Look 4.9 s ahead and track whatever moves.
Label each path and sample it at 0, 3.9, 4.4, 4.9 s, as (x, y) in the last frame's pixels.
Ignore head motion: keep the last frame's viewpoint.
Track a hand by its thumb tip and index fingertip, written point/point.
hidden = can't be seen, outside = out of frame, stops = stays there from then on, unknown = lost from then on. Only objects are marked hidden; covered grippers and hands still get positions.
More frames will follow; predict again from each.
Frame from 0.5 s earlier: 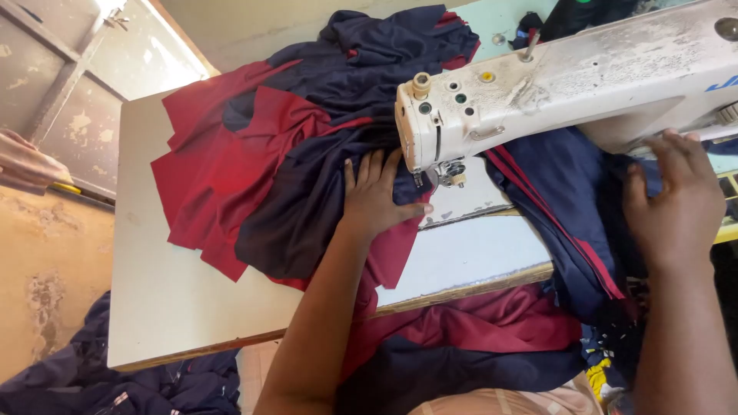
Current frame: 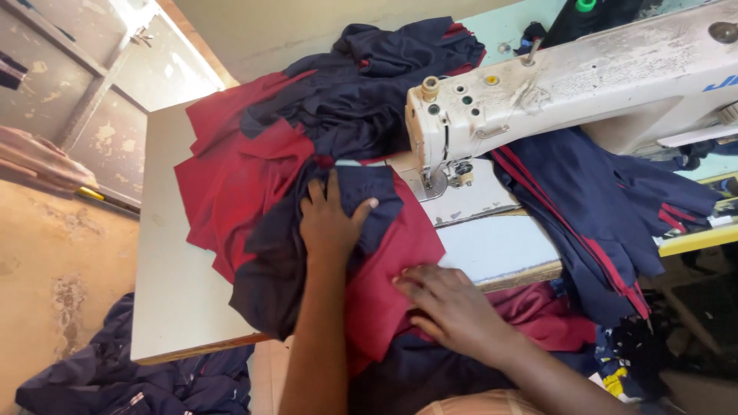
navy and red garment panel: (352, 248) (380, 248) stops
right hand: (411, 315)/(397, 284) (484, 244)/(483, 220) (488, 247)/(485, 226) (469, 314)/(447, 310)

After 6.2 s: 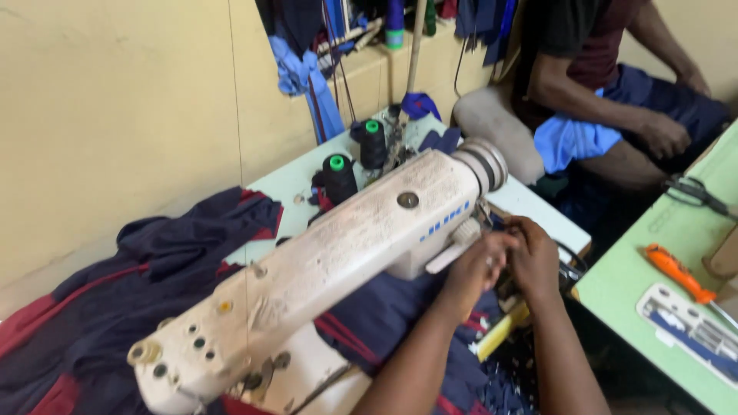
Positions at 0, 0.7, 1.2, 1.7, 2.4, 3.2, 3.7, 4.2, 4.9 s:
left hand: (501, 254)/(509, 252) (496, 246)/(508, 261) (493, 243)/(505, 247) (503, 264)/(514, 275) (502, 268)/(515, 278) stops
right hand: (515, 231)/(503, 221) (506, 184)/(518, 194) (512, 219)/(506, 207) (495, 206)/(496, 213) (487, 216)/(486, 214) (481, 217)/(477, 211) (500, 201)/(501, 202) (493, 203)/(492, 214) (482, 218)/(487, 219)

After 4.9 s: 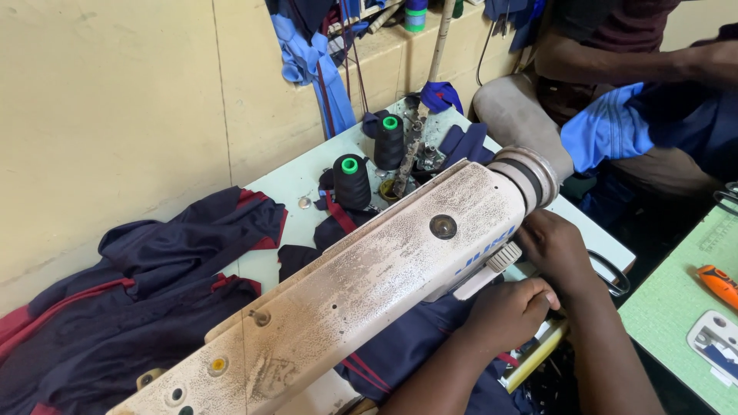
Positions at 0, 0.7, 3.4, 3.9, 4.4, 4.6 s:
left hand: (541, 296)/(555, 306) (556, 309)/(567, 317) outside outside outside outside
right hand: (517, 228)/(521, 229) (539, 214)/(534, 212) unknown

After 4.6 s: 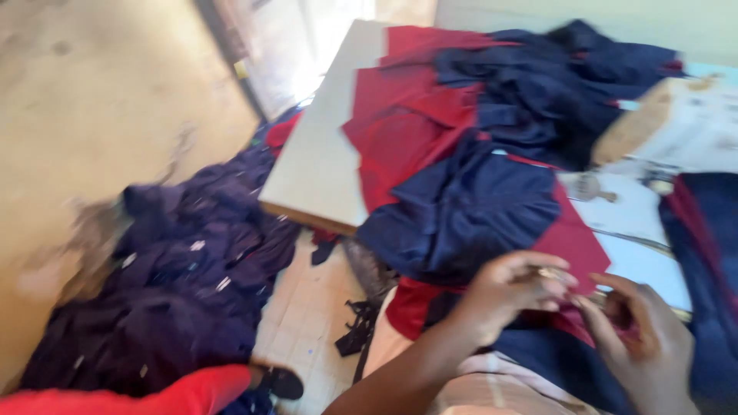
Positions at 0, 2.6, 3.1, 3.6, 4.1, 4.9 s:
navy and red garment panel: (490, 219) (490, 219) (490, 219) (490, 219) (490, 229) (547, 236)
navy sleeve piece with red stripes: (709, 248) (709, 248) (709, 248) (709, 248) (709, 248) outside

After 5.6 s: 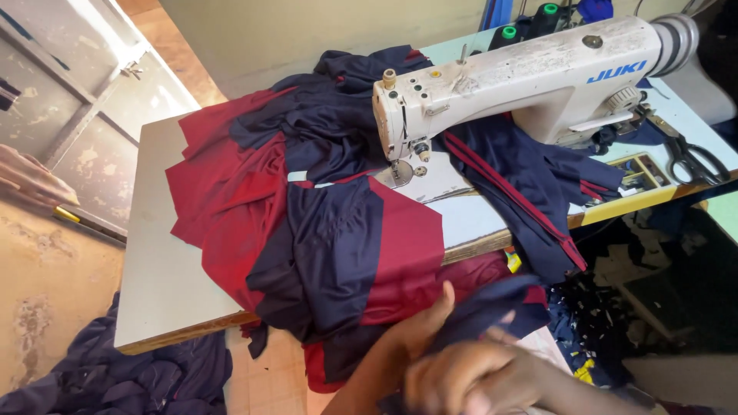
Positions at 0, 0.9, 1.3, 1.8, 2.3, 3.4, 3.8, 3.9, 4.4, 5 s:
navy and red garment panel: (349, 254) (349, 254) (349, 254) (349, 254) (349, 254) (320, 206) (319, 201) (321, 199) (322, 195) (321, 217)
navy sleeve piece with red stripes: (479, 323) (433, 257) (446, 258) (404, 299) (352, 298) (357, 268) (370, 264) (372, 263) (385, 263) (370, 238)
left hand: (445, 285)/(475, 330) (418, 273)/(417, 226) (415, 248)/(415, 253) (378, 281)/(397, 252) (354, 201)/(344, 192) (412, 205)/(403, 178) (411, 187)/(406, 167) (412, 189)/(408, 167) (409, 198)/(411, 173) (379, 319)/(385, 307)
right hand: (471, 404)/(467, 410) (422, 269)/(434, 263) (478, 233)/(450, 215) (438, 293)/(449, 297) (390, 321)/(407, 343) (508, 188)/(510, 184) (579, 161)/(575, 150) (572, 165)/(566, 153) (460, 199)/(461, 191) (406, 312)/(403, 314)

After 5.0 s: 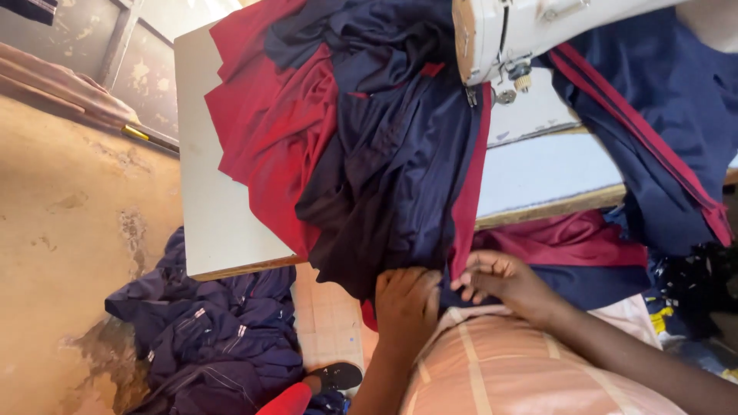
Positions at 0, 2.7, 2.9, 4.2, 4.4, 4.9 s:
navy and red garment panel: (369, 173) (362, 115) (357, 118) (366, 127) (366, 127) hidden
navy sleeve piece with red stripes: (427, 184) (413, 133) (410, 134) (420, 140) (420, 140) hidden
red and navy garment panel: (559, 254) (559, 254) (559, 254) (569, 296) (577, 284) (510, 215)
left hand: (434, 288)/(442, 276) (481, 144)/(454, 80) (479, 142)/(445, 77) (576, 333)/(583, 283) (529, 268)/(555, 234) (204, 102)/(213, 69)
right hand: (465, 274)/(461, 275) outside/(736, 64) outside (653, 306)/(669, 318) (736, 239)/outside outside

